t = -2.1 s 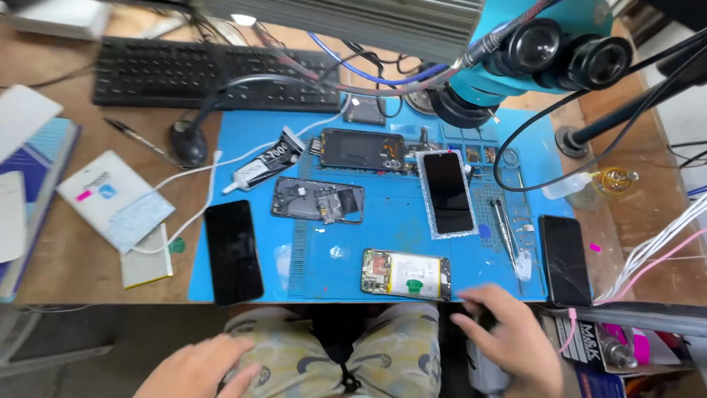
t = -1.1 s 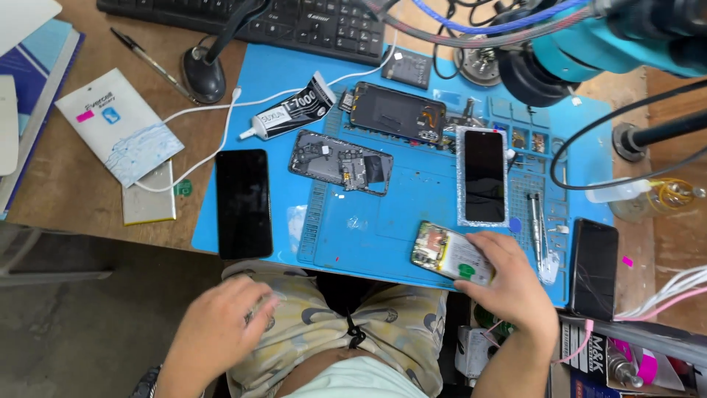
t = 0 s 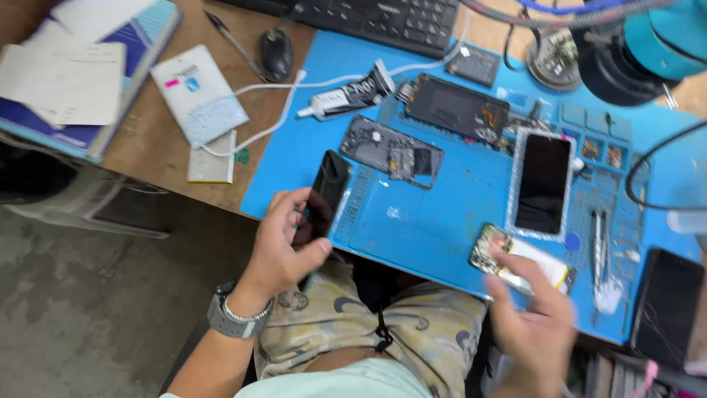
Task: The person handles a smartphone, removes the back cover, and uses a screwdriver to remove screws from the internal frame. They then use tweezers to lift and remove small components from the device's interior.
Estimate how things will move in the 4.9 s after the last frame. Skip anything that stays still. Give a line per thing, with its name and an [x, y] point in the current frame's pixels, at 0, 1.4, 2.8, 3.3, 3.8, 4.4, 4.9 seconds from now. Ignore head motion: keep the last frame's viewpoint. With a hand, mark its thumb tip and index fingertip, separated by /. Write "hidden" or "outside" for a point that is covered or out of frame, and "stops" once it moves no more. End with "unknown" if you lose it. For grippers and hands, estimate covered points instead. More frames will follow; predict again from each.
black smartphone with exposed back: [324, 208] [391, 247] [393, 246] [368, 257] [357, 228] [395, 218] [410, 236]
left hand: [327, 240]/[313, 192] [395, 288]/[364, 220] [399, 291]/[365, 220] [349, 228]/[353, 255] [296, 189]/[346, 204] [356, 242]/[359, 209] [361, 246]/[366, 218]
right hand: [492, 276]/[497, 257] [412, 282]/[416, 290] [414, 281]/[413, 282] [412, 289]/[365, 257] [382, 293]/[387, 268] [406, 261]/[424, 241] [426, 267]/[423, 239]

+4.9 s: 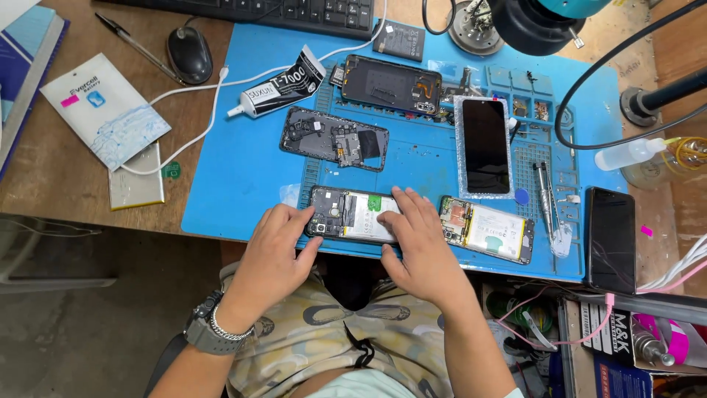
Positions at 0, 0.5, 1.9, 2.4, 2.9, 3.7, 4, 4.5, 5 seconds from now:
left hand: [316, 241]/[316, 211] [306, 133]/[304, 124] [308, 137]/[303, 123] [304, 135]/[305, 124] [304, 129]/[308, 120] [289, 133]/[293, 121] [292, 131]/[296, 120] [292, 133]/[294, 120] [308, 148]/[303, 137]
right hand: [387, 248]/[379, 220] [390, 249]/[392, 222] [395, 247]/[397, 236] stops

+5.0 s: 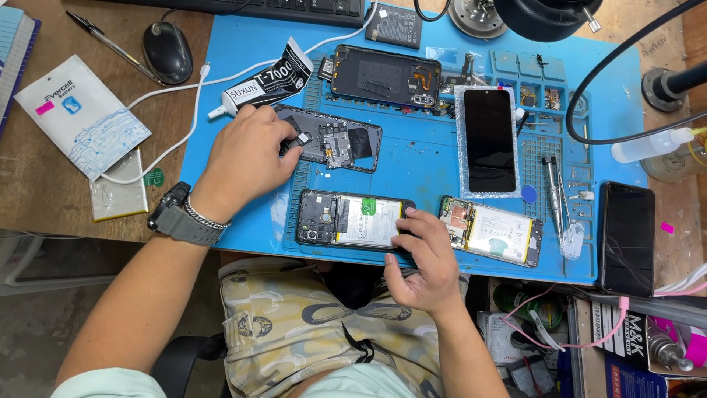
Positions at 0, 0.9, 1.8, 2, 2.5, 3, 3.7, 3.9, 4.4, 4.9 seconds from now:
black smartphone with exposed back: [356, 220] [363, 221] [359, 218] [359, 218] [354, 224] [335, 221] [343, 221] [342, 222] [345, 221] [350, 222]
metal board shield with black film: [345, 145] [347, 145] [414, 179] [462, 227] stops
left hand: [295, 150]/[291, 138] [332, 170]/[339, 125] [396, 208]/[401, 168] [447, 253]/[450, 215] [317, 255]/[319, 200] [308, 250]/[302, 192] [307, 251]/[301, 190] [306, 253]/[301, 191] [307, 252]/[304, 189] [300, 225]/[299, 193]
right hand: [388, 252]/[392, 244] [391, 251]/[395, 243] [401, 278]/[401, 272] [410, 339]/[404, 326] [408, 282]/[416, 264] [363, 248]/[353, 201] [356, 185]/[350, 124] [359, 174]/[350, 121] [364, 185]/[351, 160] [558, 196]/[560, 195]

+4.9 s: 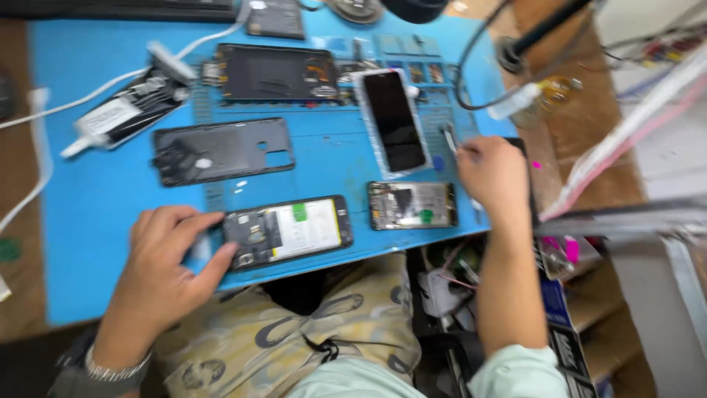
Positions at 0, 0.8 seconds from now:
left hand: [233, 250]/[221, 216] [228, 144]/[217, 149]
right hand: [462, 155]/[463, 153] [432, 171]/[450, 112]

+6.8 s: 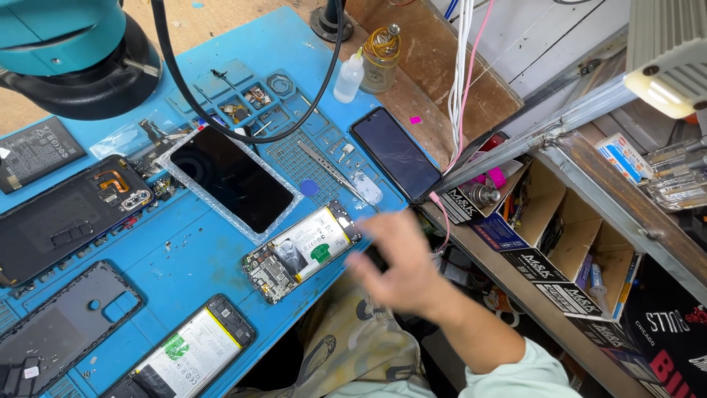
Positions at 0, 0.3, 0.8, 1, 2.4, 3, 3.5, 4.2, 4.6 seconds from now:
black smartphone with exposed back: [182, 359] [182, 359] [182, 359] [170, 382] outside stops
precision screwdriver: hidden outside [53, 397] [60, 387] outside outside outside outside outside
right hand: [354, 258]/[358, 227] outside/[162, 395] outside/[7, 378] [89, 392]/[12, 372] outside outside outside outside outside

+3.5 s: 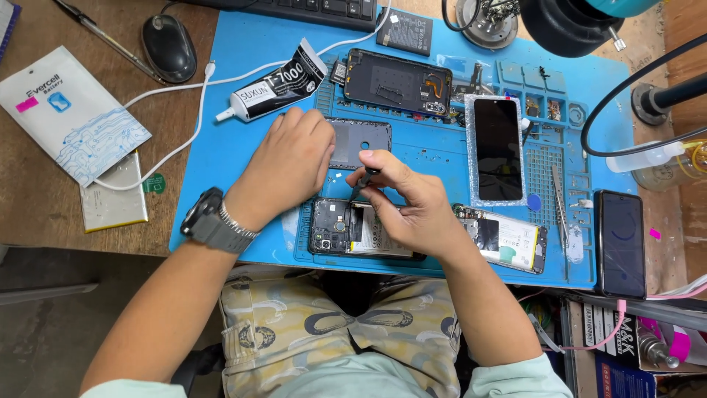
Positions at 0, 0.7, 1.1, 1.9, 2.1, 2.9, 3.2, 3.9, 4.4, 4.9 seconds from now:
precision screwdriver: [363, 180] [362, 170] [342, 174] [339, 183] [339, 182] [351, 170] [342, 182] [332, 192] [330, 191] [331, 187]
left hand: [330, 147]/[325, 151] [329, 195]/[342, 176] [314, 198]/[340, 177] [318, 128]/[311, 137] [320, 130]/[311, 137] [312, 202]/[306, 201] [316, 211]/[311, 208] [310, 213]/[308, 210] [301, 216]/[304, 215] [296, 215]/[307, 212]
right hand: [365, 188]/[364, 149] [362, 181]/[384, 136] [343, 182]/[344, 145] [337, 188]/[330, 165] [337, 188]/[333, 162] [348, 180]/[371, 133] [338, 194]/[351, 150] [334, 199]/[332, 167] [331, 199]/[325, 166] [331, 196]/[326, 160]

